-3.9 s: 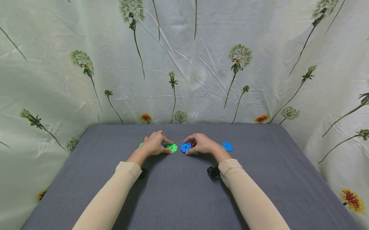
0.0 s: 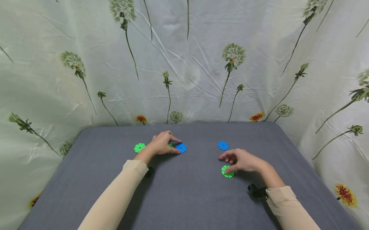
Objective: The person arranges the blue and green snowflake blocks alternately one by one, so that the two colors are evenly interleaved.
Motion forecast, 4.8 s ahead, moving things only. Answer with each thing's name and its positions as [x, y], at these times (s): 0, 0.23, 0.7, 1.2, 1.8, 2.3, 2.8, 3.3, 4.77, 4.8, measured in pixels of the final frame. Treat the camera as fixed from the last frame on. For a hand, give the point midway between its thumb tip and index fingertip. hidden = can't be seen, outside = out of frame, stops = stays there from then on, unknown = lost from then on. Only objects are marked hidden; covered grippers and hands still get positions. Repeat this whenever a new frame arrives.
green snowflake block: [228, 171] [227, 171] [227, 170] [226, 170] [227, 169] [226, 168] [226, 168] [226, 167] [196, 150] [196, 150]
right hand: [220, 168] [222, 171] [222, 172] [224, 172] [225, 172] [223, 171] [223, 172] [223, 171] [193, 152] [193, 152]

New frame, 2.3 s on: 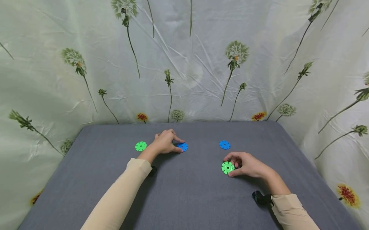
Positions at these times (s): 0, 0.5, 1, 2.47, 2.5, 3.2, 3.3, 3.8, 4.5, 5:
green snowflake block: [228, 167] [228, 168] [227, 166] [198, 149] [197, 149] stops
right hand: [225, 170] [225, 171] [225, 170] [194, 151] [194, 151] [192, 149] [192, 149] [192, 148] [192, 147] [202, 143]

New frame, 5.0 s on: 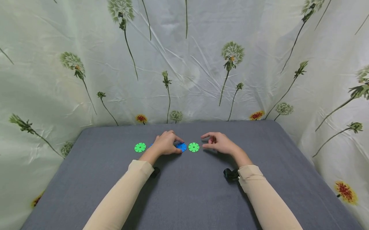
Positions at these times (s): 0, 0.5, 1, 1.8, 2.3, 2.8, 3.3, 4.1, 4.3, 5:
blue snowflake block: [224, 144] [224, 144] [224, 144] [223, 144] [223, 144] [225, 143] [224, 144] [218, 146] [214, 147] [208, 147]
left hand: [181, 148] [182, 148] [187, 147] [192, 148] stops
right hand: [201, 143] [214, 139] [222, 140] [223, 144] [222, 145] [223, 144] [222, 146] [216, 148] [211, 149] [205, 149]

